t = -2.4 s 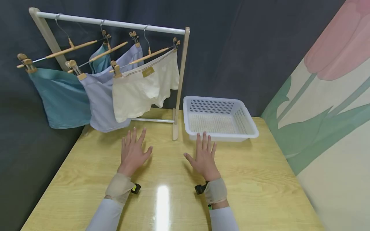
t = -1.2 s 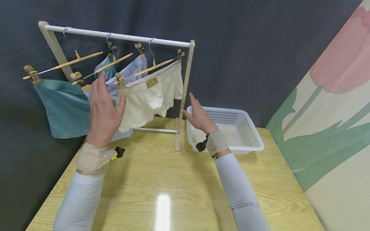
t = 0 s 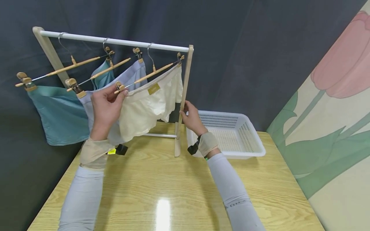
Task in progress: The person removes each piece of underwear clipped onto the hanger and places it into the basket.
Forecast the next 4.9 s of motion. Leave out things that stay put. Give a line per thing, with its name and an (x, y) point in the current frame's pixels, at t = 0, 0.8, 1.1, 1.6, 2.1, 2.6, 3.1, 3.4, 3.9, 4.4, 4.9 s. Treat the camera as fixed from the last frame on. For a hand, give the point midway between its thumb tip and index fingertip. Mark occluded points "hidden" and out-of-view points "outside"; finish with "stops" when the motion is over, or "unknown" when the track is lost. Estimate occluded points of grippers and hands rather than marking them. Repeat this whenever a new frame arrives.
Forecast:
cream white underwear: (150, 103) (146, 99) (144, 103) (141, 111) (139, 119) (134, 127) (134, 135) (134, 137) (135, 141) (142, 145) (147, 146)
wooden clip hanger: (154, 73) (149, 67) (148, 71) (144, 80) (142, 90) (136, 99) (136, 110) (137, 113) (138, 118) (147, 124) (153, 126)
left hand: (130, 86) (122, 81) (119, 85) (116, 95) (113, 105) (106, 116) (105, 126) (105, 129) (105, 133) (114, 137) (119, 137)
right hand: (184, 106) (184, 106) (184, 106) (184, 106) (184, 106) (184, 106) (184, 106) (184, 106) (184, 106) (186, 107) (193, 110)

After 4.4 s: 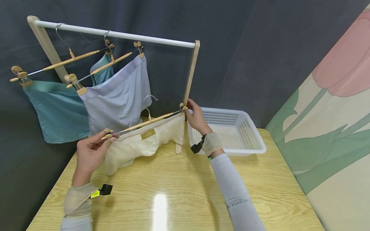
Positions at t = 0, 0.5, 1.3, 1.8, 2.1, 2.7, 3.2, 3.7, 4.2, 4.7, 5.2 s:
cream white underwear: (145, 143) (150, 145) (160, 149) (168, 152) (173, 155) (184, 158) (187, 157) (184, 155) (186, 156) (196, 167) (196, 167)
wooden clip hanger: (150, 122) (156, 124) (174, 128) (180, 132) (186, 134) (196, 135) (200, 134) (198, 134) stops
left hand: (116, 135) (122, 136) (139, 135) (146, 137) (150, 135) (163, 134) (167, 128) (164, 126) (164, 126) (165, 124) (184, 132)
right hand: (188, 104) (195, 107) (195, 120) (190, 131) (193, 133) (203, 136) (206, 136) (205, 135) stops

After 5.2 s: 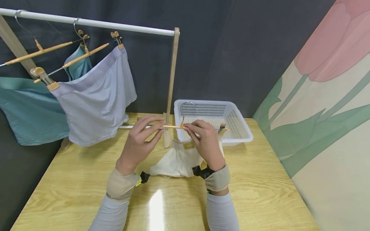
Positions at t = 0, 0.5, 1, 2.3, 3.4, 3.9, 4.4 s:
wooden clip hanger: (182, 127) (180, 129) (176, 127) (174, 127) stops
right hand: (188, 128) (186, 128) (196, 127) (217, 125) stops

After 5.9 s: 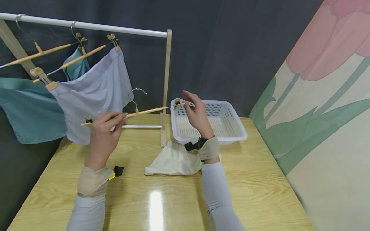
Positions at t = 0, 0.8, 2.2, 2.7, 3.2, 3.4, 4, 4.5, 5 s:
cream white underwear: (178, 161) (178, 161) (178, 161) (178, 161) (178, 161) (178, 161) (178, 161) (188, 163) (190, 164)
wooden clip hanger: (137, 114) (113, 101) (138, 59) (141, 63) (140, 62) (134, 61) stops
left hand: (130, 116) (103, 105) (132, 64) (135, 68) (136, 65) (137, 65) (165, 126) (190, 157) (189, 159)
right hand: (188, 97) (168, 94) (168, 94) (168, 94) (168, 94) (168, 94) (189, 107) (228, 120) (242, 120)

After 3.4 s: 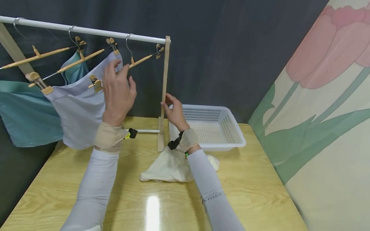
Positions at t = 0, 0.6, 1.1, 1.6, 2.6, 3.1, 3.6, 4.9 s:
cream white underwear: (172, 167) (172, 167) (184, 168) (186, 169) (172, 183) (165, 177) (167, 174) (183, 125)
left hand: (135, 70) (162, 131) (187, 162) (186, 164) (177, 177) (172, 171) (173, 167) (189, 122)
right hand: (166, 98) (187, 112) (226, 125) (240, 126) stops

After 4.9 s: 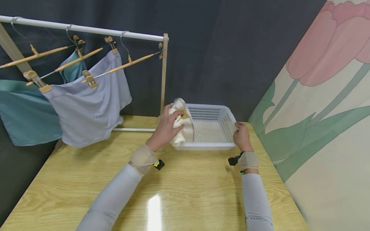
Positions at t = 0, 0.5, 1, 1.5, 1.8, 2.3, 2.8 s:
cream white underwear: (182, 123) (185, 125) (188, 133) (187, 137) (188, 135) (185, 133) (186, 131)
left hand: (187, 120) (191, 124) (192, 129) (196, 132) (193, 134) (191, 141) (193, 142)

